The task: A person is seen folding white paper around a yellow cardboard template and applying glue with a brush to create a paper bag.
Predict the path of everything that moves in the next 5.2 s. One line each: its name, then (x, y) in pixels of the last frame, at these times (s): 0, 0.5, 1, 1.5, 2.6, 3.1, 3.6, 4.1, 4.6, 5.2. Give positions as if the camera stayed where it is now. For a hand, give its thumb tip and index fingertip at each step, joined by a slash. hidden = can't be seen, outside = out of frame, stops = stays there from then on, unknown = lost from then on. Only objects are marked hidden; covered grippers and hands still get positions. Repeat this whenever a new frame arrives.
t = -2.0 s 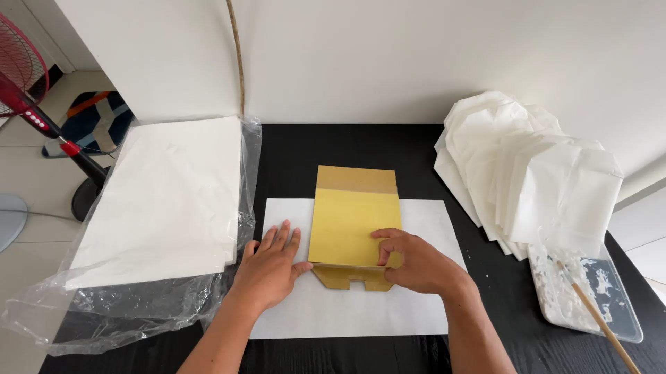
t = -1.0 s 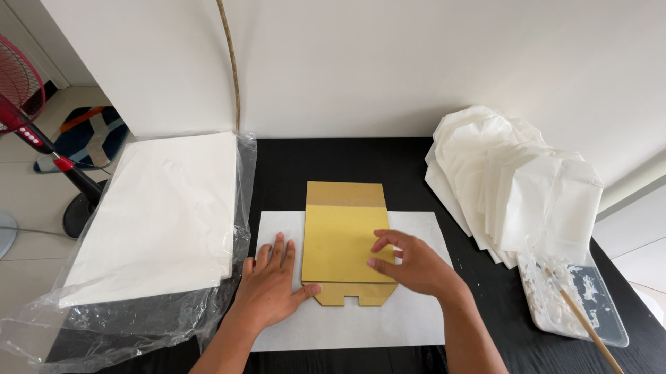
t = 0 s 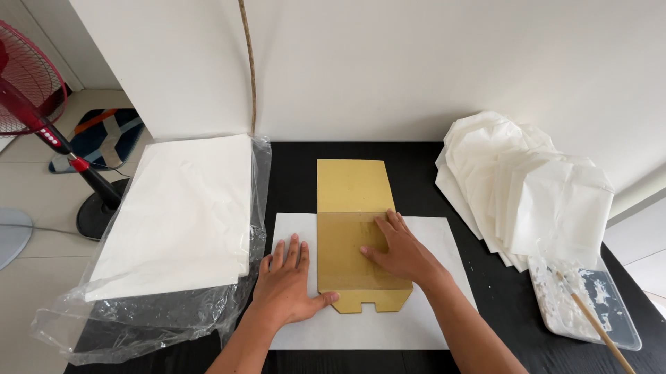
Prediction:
yellow cardboard template: (359, 233) (363, 230) (365, 223) (377, 233) stops
white paper sheet: (368, 316) (368, 316) (368, 316) (370, 308) (367, 286) (360, 288) (359, 286) (356, 286) (354, 293) (359, 291)
left hand: (339, 294)/(304, 243) (336, 290)/(305, 242) (318, 266)/(279, 242) (325, 259)/(281, 226) (350, 265)/(332, 235) (348, 257)/(329, 228) (348, 257)/(329, 228) (348, 256)/(327, 229) (350, 259)/(328, 229) (353, 256)/(326, 233)
right hand: (361, 247)/(379, 217) (368, 250)/(388, 221) (364, 270)/(386, 235) (365, 270)/(385, 234) (366, 286)/(386, 239) (382, 323)/(378, 249) (397, 300)/(408, 304) (397, 294)/(405, 300) (391, 317)/(382, 296) (377, 274)/(397, 228)

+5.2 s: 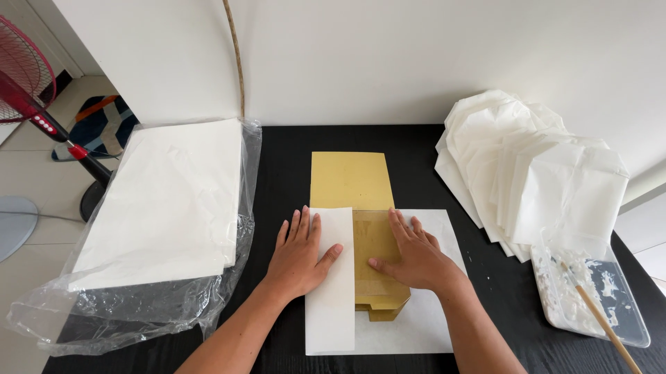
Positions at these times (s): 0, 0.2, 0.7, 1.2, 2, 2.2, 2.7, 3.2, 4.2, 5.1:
yellow cardboard template: (362, 229) (362, 229) (362, 229) (362, 229) (362, 229) (362, 229) (362, 229) (359, 215) (360, 219) (358, 222)
left hand: (343, 244)/(316, 220) (344, 246)/(317, 221) (343, 245)/(315, 223) (337, 246)/(312, 217) (356, 259)/(325, 221) (361, 267)/(332, 225) (360, 273)/(330, 225) (358, 270)/(329, 224) (360, 273)/(332, 224) (363, 282)/(341, 231)
right hand: (369, 264)/(391, 215) (372, 253)/(389, 210) (376, 242)/(386, 214) (373, 243)/(392, 216) (365, 246)/(384, 216) (365, 245)/(385, 216) (378, 190)/(402, 182) (381, 177)/(388, 190) (381, 181)/(388, 190) (375, 192)/(385, 190)

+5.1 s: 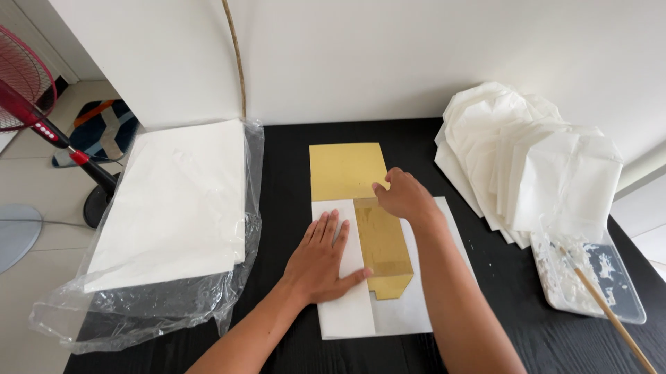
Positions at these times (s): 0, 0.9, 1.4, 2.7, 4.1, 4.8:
white paper sheet: (362, 269) (362, 269) (362, 269) (409, 275) (378, 268) (374, 274)
left hand: (370, 273)/(347, 225) (368, 251)/(350, 220) (367, 246)/(349, 221) (376, 287)/(353, 224) (376, 265)/(361, 220) (378, 278)/(372, 230)
right hand: (378, 187)/(388, 184) (328, 341)/(317, 289) outside/(310, 330) (441, 283)/(480, 263) (388, 223)/(393, 204) (384, 284)/(400, 243)

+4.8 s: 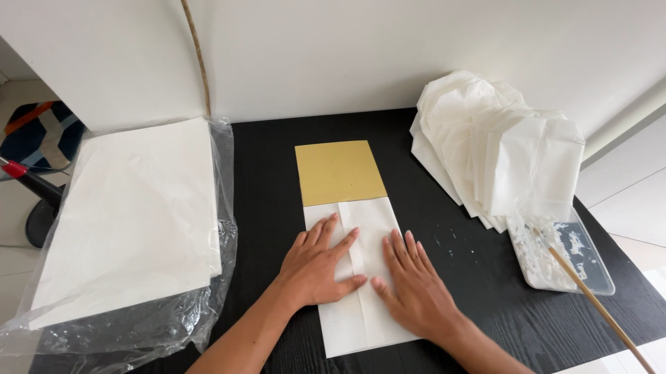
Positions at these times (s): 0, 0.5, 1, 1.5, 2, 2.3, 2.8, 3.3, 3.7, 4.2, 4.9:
white paper sheet: (363, 272) (364, 278) (364, 278) (364, 278) (364, 278) (364, 278) (364, 278) (386, 299) (403, 275) (405, 278) (417, 283)
wooden glue brush: (595, 302) (595, 302) (595, 302) (595, 302) (595, 302) (595, 302) (595, 302) (595, 302) (595, 302) outside (570, 230)
left hand: (367, 276)/(356, 227) (366, 272)/(342, 222) (365, 272)/(342, 221) (365, 278)/(342, 227) (364, 272)/(340, 222) (362, 277)/(339, 224) (351, 279)/(334, 224) (350, 267)/(322, 220) (413, 219)/(391, 185) (411, 216)/(407, 199) (412, 217)/(409, 199)
right hand: (373, 281)/(385, 237) (370, 367)/(401, 297) outside/(418, 315) (391, 241)/(385, 215) (378, 274)/(382, 234) (387, 373)/(405, 309) (388, 367)/(394, 313) (434, 333)/(441, 312) (512, 371)/(533, 366) (660, 337)/(650, 325) (618, 247)/(596, 240)

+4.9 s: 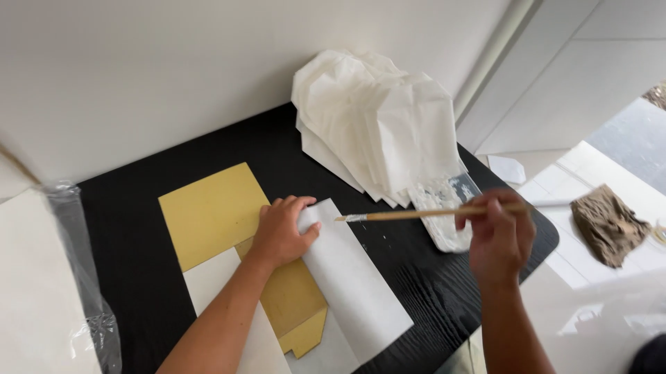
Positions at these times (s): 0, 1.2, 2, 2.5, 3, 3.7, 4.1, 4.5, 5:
wooden glue brush: (447, 212) (415, 171) (418, 165) (416, 165) (416, 167) (417, 173) (422, 167) (422, 171) (419, 172)
right hand: (498, 203)/(480, 202) (438, 162)/(429, 160) (444, 144)/(431, 153) (441, 143)/(429, 155) (441, 148)/(430, 159) (441, 156)/(430, 165) (444, 155)/(432, 162) (444, 156)/(433, 165) (438, 158)/(426, 169)

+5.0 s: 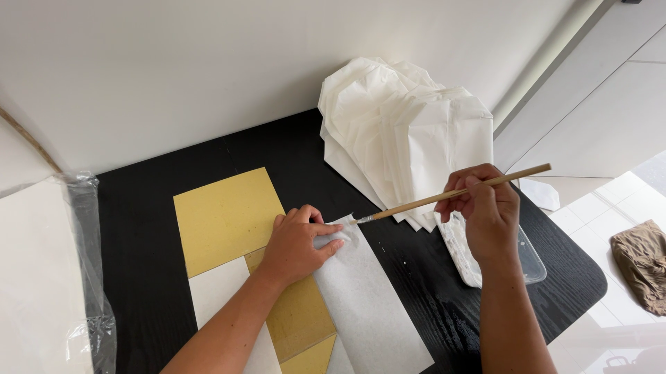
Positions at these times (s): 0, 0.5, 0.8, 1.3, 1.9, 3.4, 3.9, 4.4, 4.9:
white paper sheet: (357, 311) (357, 310) (356, 310) (355, 310) (356, 309) (347, 301) (350, 302) stops
wooden glue brush: (448, 194) (450, 197) (459, 198) (463, 201) (455, 199) (634, 280) (638, 287) (494, 301) (506, 327)
left hand: (338, 242)/(336, 228) (338, 242)/(336, 228) (338, 241)/(336, 228) (338, 242)/(336, 227) (338, 241)/(335, 228) (321, 226)/(325, 226) (327, 235)/(328, 218) (337, 247)/(328, 211) (337, 244)/(331, 209)
right hand: (472, 181)/(458, 191) (471, 183)/(459, 195) (485, 183)/(474, 191) (489, 181)/(477, 189) (483, 167)/(467, 182) outside/(645, 275) outside (520, 302)/(504, 304) (527, 321)/(508, 335)

